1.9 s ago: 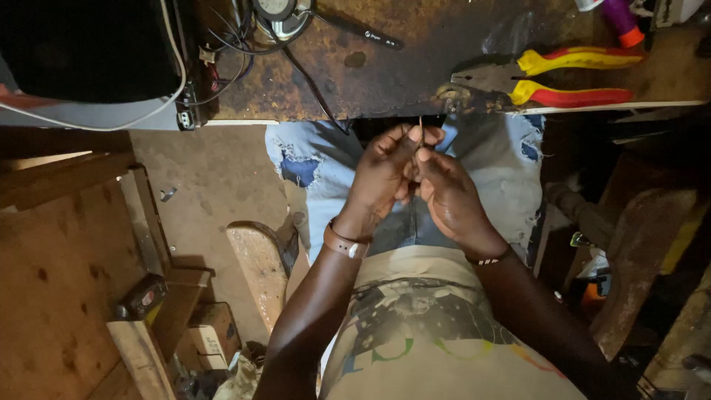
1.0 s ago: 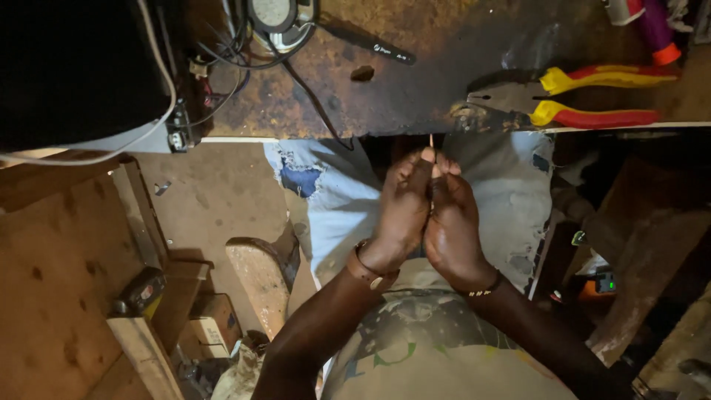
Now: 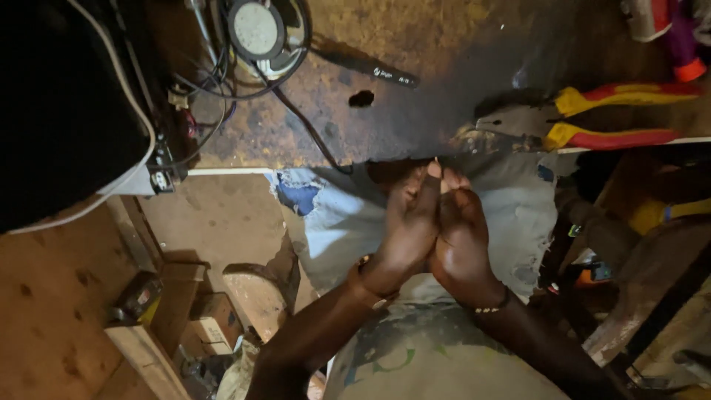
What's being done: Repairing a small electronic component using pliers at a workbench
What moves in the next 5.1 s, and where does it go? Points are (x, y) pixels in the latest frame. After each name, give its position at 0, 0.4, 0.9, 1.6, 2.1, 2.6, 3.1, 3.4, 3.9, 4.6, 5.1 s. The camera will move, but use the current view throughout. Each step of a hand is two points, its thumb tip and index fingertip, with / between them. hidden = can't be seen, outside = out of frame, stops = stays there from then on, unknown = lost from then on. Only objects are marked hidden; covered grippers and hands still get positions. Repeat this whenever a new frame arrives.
metal soldering iron tip with sleeve: (437, 170) (453, 226) outside outside outside outside outside outside outside (430, 307) (456, 255)
left hand: (439, 162)/(463, 184) (438, 222)/(463, 196) outside outside outside outside outside outside outside (446, 319)/(456, 301) (484, 218)/(477, 192)
right hand: (451, 190)/(436, 191) (449, 243)/(442, 221) outside outside outside outside outside outside outside (561, 346)/(574, 338) (560, 210)/(643, 154)

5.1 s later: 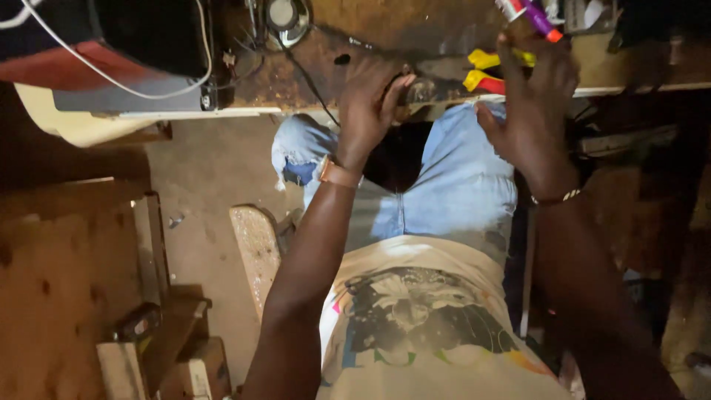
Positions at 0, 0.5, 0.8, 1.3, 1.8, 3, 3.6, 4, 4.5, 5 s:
red and yellow pliers: (487, 71) (471, 92) (465, 98) (446, 111) (457, 103) (458, 97) (458, 98) (458, 108) (481, 101) (474, 91)
metal soldering iron tip with sleeve: (390, 107) (406, 69) (403, 68) hidden hidden hidden hidden hidden hidden hidden
left hand: (405, 78)/(405, 77) (405, 77)/(409, 65) (399, 77)/(402, 69) (404, 79)/(406, 70) (403, 80)/(406, 70) (401, 76)/(413, 64) (399, 75)/(407, 66) (404, 73)/(415, 62) (370, 85)/(372, 17) (365, 86)/(372, 24)
right hand: (473, 104)/(502, 38) (477, 126)/(486, 82) (469, 141)/(461, 101) (454, 157)/(450, 116) (468, 154)/(459, 112) (477, 138)/(456, 99) (475, 132)/(455, 102) (464, 143)/(466, 118) (487, 151)/(498, 128) (478, 142)/(489, 120)

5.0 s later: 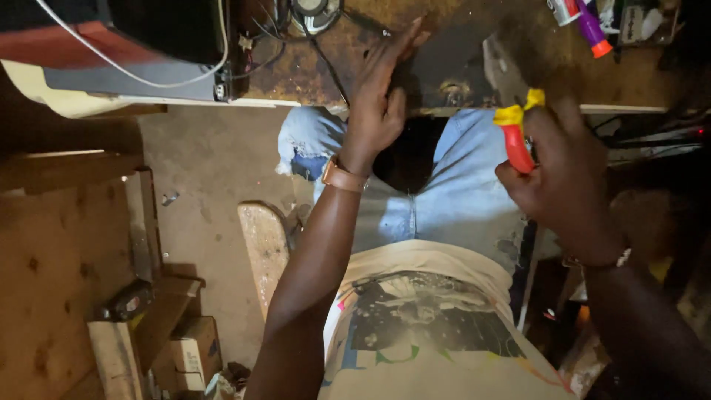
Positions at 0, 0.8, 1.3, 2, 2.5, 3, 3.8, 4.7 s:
red and yellow pliers: (522, 113) (491, 144) (487, 140) (513, 177) (517, 196) (525, 215) (483, 146) (536, 142)
metal soldering iron tip with sleeve: hidden hidden hidden (466, 127) (458, 151) (448, 185) hidden hidden
left hand: (398, 91)/(416, 27) (386, 97)/(405, 29) (385, 101)/(403, 31) (458, 147)/(479, 118) (459, 165)/(475, 141) (449, 200)/(468, 182) (381, 124)/(409, 79) (386, 124)/(408, 78)
right hand: (514, 164)/(532, 143) (479, 191)/(485, 155) (480, 187)/(492, 163) (494, 227)/(483, 184) (503, 247)/(501, 220) (539, 235)/(537, 228) (486, 184)/(489, 163) (517, 175)/(542, 172)

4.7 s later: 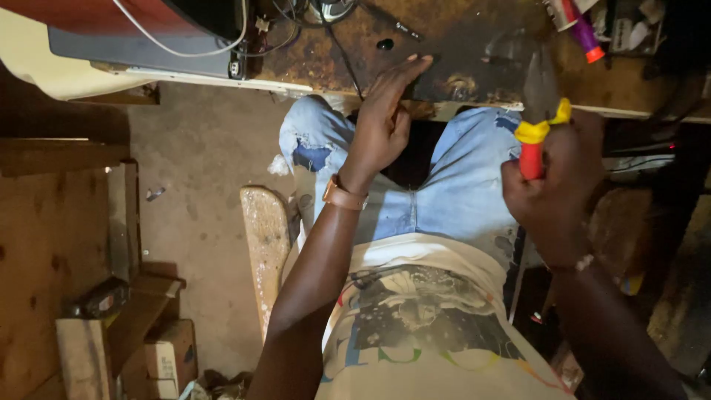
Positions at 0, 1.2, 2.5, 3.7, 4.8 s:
red and yellow pliers: (543, 128) (512, 121) (584, 118) (524, 131) (526, 188)
metal soldering iron tip with sleeve: hidden hidden hidden (487, 78) (455, 145)
left hand: (399, 109)/(427, 62) (403, 112)/(432, 63) (407, 105)/(431, 64) (450, 115)/(445, 76) (458, 146)/(469, 130)
right hand: (524, 160)/(549, 156) (504, 165)/(511, 146) (557, 159)/(578, 153) (499, 186)/(503, 146) (515, 197)/(528, 199)

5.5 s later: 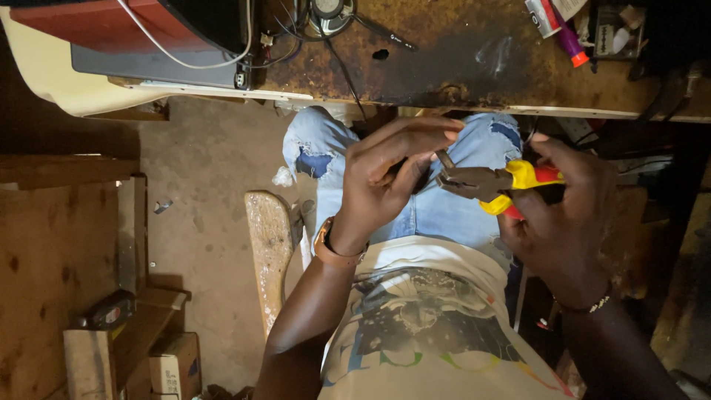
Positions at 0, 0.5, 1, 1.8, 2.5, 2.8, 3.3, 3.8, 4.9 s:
red and yellow pliers: (515, 190) (511, 138) (494, 126) (551, 131) (493, 125) (547, 128) (500, 127) (519, 114) (512, 117)
metal soldering iron tip with sleeve: (443, 159) hidden hidden hidden hidden hidden (460, 84) (463, 71) hidden
left hand: (431, 151)/(454, 141) (406, 97)/(405, 54) (376, 117)/(391, 76) (380, 117)/(392, 76) (381, 113)/(393, 71) (379, 115)/(393, 77) stops
right hand: (520, 195)/(519, 184) (506, 179)/(509, 157) (489, 168)/(495, 140) (529, 168)/(552, 127) (488, 163)/(493, 143) (530, 169)/(552, 153) (490, 176)/(477, 140) (510, 156)/(517, 135) (505, 155)/(515, 128)

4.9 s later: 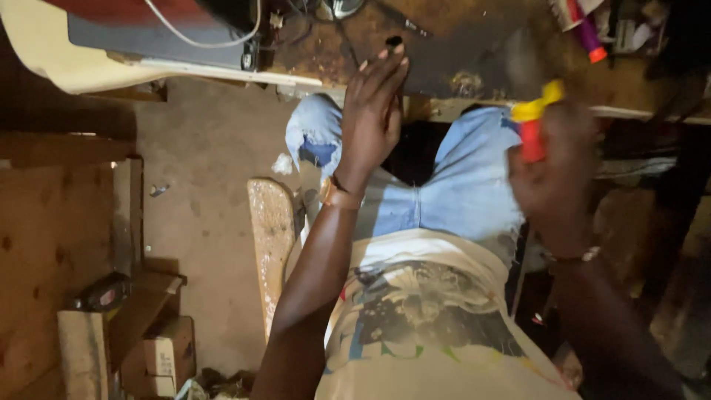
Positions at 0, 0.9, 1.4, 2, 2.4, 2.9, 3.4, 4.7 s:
red and yellow pliers: (538, 109) (504, 117) (510, 118) (511, 118) (573, 122) (530, 122) (704, 141) (500, 119)
right hand: (527, 148)/(540, 120) (495, 159)/(508, 117) (501, 162)/(510, 132) (511, 152)/(521, 129) (598, 138)/(584, 145) (517, 177)/(500, 132) (638, 159)/(681, 129) (495, 159)/(510, 136)

